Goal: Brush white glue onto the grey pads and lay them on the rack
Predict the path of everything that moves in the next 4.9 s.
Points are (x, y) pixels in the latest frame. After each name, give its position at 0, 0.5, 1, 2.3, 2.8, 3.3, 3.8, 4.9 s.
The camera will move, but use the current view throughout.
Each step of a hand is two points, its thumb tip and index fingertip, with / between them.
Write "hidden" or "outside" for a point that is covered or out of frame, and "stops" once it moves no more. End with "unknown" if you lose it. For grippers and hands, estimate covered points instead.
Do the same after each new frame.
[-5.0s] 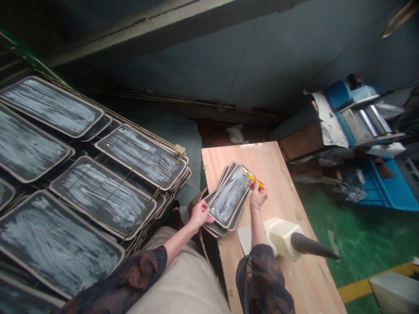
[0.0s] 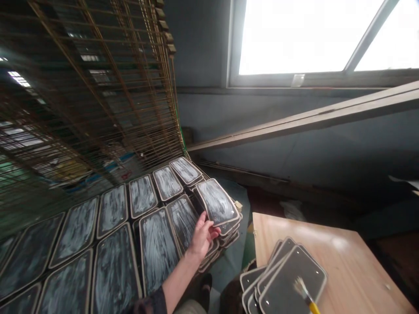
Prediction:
grey pad with beige border: (292, 283) (292, 283) (292, 283) (292, 283) (294, 292) (286, 293) (284, 292) (282, 289)
left hand: (215, 222)/(210, 213) (220, 226)/(214, 219) (227, 231)/(221, 227) (269, 308)/(259, 303) (272, 304)/(258, 296) (264, 306)/(251, 294) (263, 304)/(253, 296) (259, 299)/(252, 295)

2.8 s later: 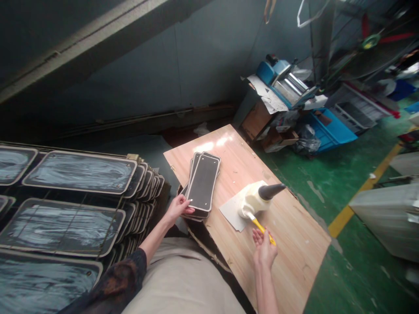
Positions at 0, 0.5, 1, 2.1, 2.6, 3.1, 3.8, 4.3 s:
yellow-handled paintbrush: (260, 227) (260, 229) (238, 203) (204, 209) (208, 165) (200, 170) (195, 206) (208, 164)
left hand: (193, 199)/(185, 203) (191, 204)/(182, 206) (190, 203)/(184, 205) (188, 203)/(184, 205) (189, 202)/(183, 205) (187, 203)/(183, 205) stops
right hand: (266, 230)/(266, 229) (267, 237)/(265, 237) (244, 207)/(244, 202) (207, 210)/(204, 209) (209, 168)/(208, 165) (200, 171)/(199, 170) (198, 204)/(196, 205) (207, 166)/(206, 165)

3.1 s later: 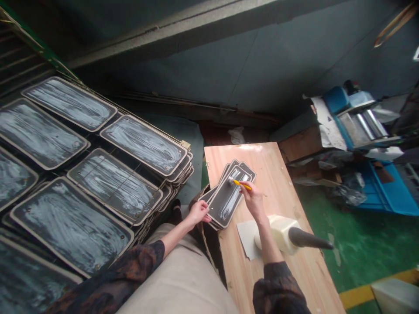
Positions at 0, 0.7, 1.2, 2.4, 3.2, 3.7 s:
yellow-handled paintbrush: (240, 184) (225, 219) (249, 180) (247, 200) (226, 222) (259, 194)
right hand: (242, 186)/(239, 183) (230, 220)/(225, 218) (248, 183)/(246, 179) (249, 204)/(247, 200) (231, 225)/(228, 221) (260, 196)/(257, 192)

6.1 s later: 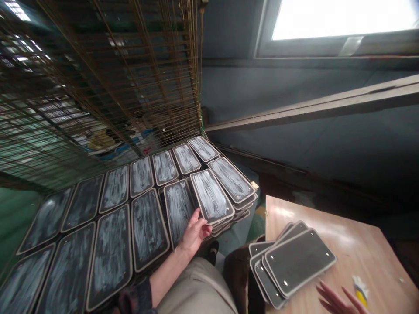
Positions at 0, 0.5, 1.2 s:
left hand: (208, 221)/(203, 209) (212, 224)/(208, 219) (212, 226)/(213, 225)

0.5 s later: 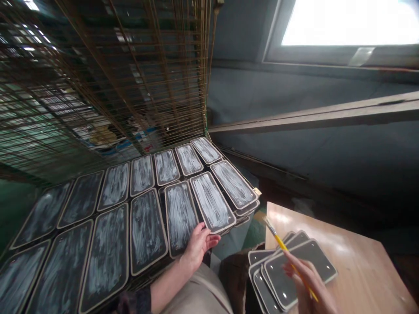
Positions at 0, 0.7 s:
left hand: (213, 230)/(209, 223) (213, 231)/(214, 230)

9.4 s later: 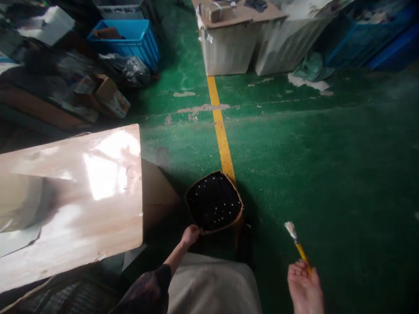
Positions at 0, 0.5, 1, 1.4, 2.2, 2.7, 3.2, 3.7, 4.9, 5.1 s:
yellow-handled paintbrush: (299, 248) (256, 204) (252, 202) (252, 201) (252, 189) (245, 192) (245, 190) (223, 204) (230, 193) (230, 193)
stack of black pads with white dots: (216, 205) (216, 205) (216, 205) (217, 203) (222, 199) (218, 200) (220, 197) (211, 205) stops
right hand: (309, 265)/(306, 264) (259, 209)/(260, 209) (256, 205)/(255, 205) (257, 205)/(256, 204) (248, 192)/(246, 189) (238, 196)/(238, 193) (239, 196)/(237, 194) (223, 212)/(220, 211) (221, 199)/(222, 198) (222, 199)/(223, 197)

